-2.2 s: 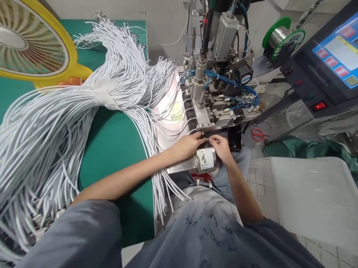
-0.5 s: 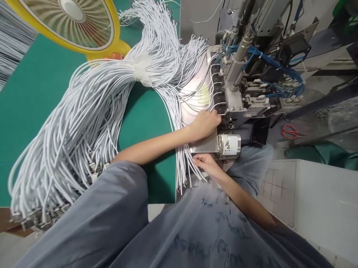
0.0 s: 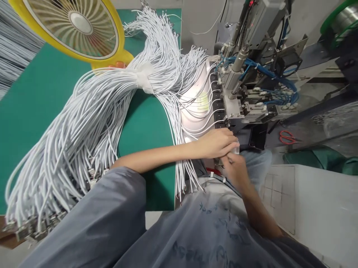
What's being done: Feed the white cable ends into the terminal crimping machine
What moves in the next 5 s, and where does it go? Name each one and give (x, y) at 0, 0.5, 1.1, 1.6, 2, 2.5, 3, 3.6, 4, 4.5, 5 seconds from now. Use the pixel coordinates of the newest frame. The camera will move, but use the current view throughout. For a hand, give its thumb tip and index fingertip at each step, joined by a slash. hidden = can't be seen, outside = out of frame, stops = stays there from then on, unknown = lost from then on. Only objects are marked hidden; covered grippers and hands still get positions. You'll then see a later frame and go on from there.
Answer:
white cable: (228, 155) (236, 133) (236, 131) (234, 132) (234, 131) (235, 129) (234, 130) (230, 129) stops
left hand: (238, 143)/(234, 143) (234, 134)/(233, 140) (233, 133)/(233, 137) (226, 131)/(229, 134) (232, 133)/(231, 139) (231, 131)/(232, 136) (225, 132)/(229, 135) (219, 132)/(229, 131) stops
right hand: (220, 153)/(220, 164) (238, 132)/(237, 133) (237, 130)/(233, 134) (236, 131)/(235, 140) (238, 130)/(238, 123) (239, 128)/(238, 130) (237, 130)/(236, 131) (232, 130)/(231, 131) stops

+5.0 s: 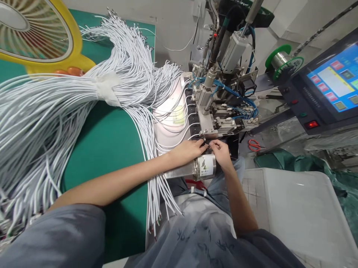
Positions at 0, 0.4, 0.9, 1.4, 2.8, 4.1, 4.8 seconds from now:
white cable: (208, 145) (207, 145) (198, 141) (203, 143) (194, 136) stops
white cable: hidden hidden hidden (176, 182) (213, 153) (206, 146) (208, 146)
left hand: (198, 150)/(204, 147) (197, 150)/(203, 147) (189, 145)/(190, 146) (195, 149)/(196, 149) (210, 155)/(213, 158) (200, 148)/(200, 148) (197, 149)/(205, 146)
right hand: (210, 143)/(209, 145) (208, 143)/(209, 146) (219, 148)/(217, 153) (177, 186)/(176, 194) (215, 153)/(212, 155) (211, 145)/(209, 146) (210, 145)/(209, 147)

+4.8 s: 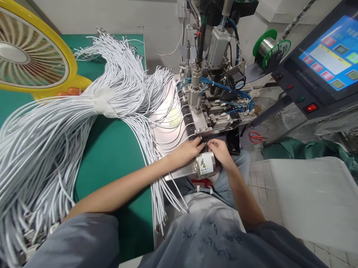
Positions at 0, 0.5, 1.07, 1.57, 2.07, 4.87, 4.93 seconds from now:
white cable: (206, 144) (206, 144) (205, 143) (201, 145) (177, 147) hidden hidden
left hand: (195, 148)/(203, 145) (196, 148)/(202, 146) (197, 149)/(202, 146) (191, 149)/(189, 152) (176, 127)/(176, 125) (160, 200)/(168, 194) (160, 197)/(168, 190)
right hand: (207, 143)/(207, 145) (207, 142)/(207, 143) (206, 141)/(207, 142) (207, 140)/(210, 146) (199, 153)/(198, 157) unknown

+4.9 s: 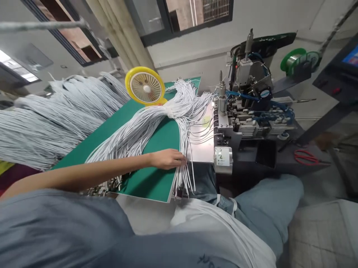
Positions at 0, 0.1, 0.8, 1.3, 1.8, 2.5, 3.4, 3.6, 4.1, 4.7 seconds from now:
white cable: (186, 162) (187, 159) (201, 154) (221, 132) (218, 130) (217, 128) (218, 130) (217, 130) (218, 129) (223, 136)
left hand: (181, 165)/(187, 167) (182, 164)/(189, 164) (198, 153)/(195, 154) (222, 140)/(229, 141) (219, 135)/(225, 139) (219, 134)/(223, 137) (220, 135)/(222, 141) (220, 135)/(222, 141) (221, 135)/(224, 140) (221, 140)/(224, 142)

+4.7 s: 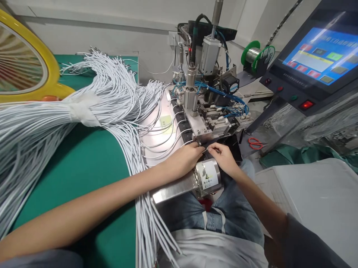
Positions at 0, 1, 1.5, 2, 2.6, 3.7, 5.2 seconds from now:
white cable: (205, 150) (203, 149) (200, 154) (191, 148) (186, 144) (186, 144) hidden
white cable: hidden hidden hidden (165, 224) (217, 158) (212, 149) (209, 153)
left hand: (201, 153)/(203, 154) (195, 155)/(201, 153) (192, 158)/(190, 166) (184, 150)/(187, 155) (213, 159)/(214, 160) (202, 150)/(207, 153) (208, 157)/(208, 162)
right hand: (209, 148)/(207, 151) (205, 148)/(207, 150) (214, 148)/(217, 155) (163, 224)/(163, 234) (217, 160)/(218, 153) (215, 150)/(211, 152) (213, 149)/(211, 144)

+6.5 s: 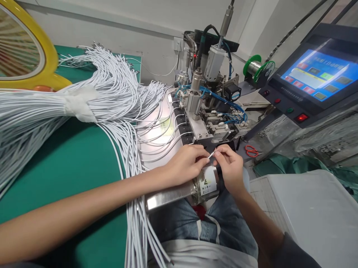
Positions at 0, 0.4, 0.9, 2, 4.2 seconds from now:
left hand: (207, 158)/(210, 163) (196, 158)/(201, 159) (196, 160)/(203, 159) unknown
right hand: (216, 152)/(215, 155) (210, 153)/(208, 155) (207, 154)/(208, 158) (209, 151)/(212, 159) (196, 160)/(194, 154)

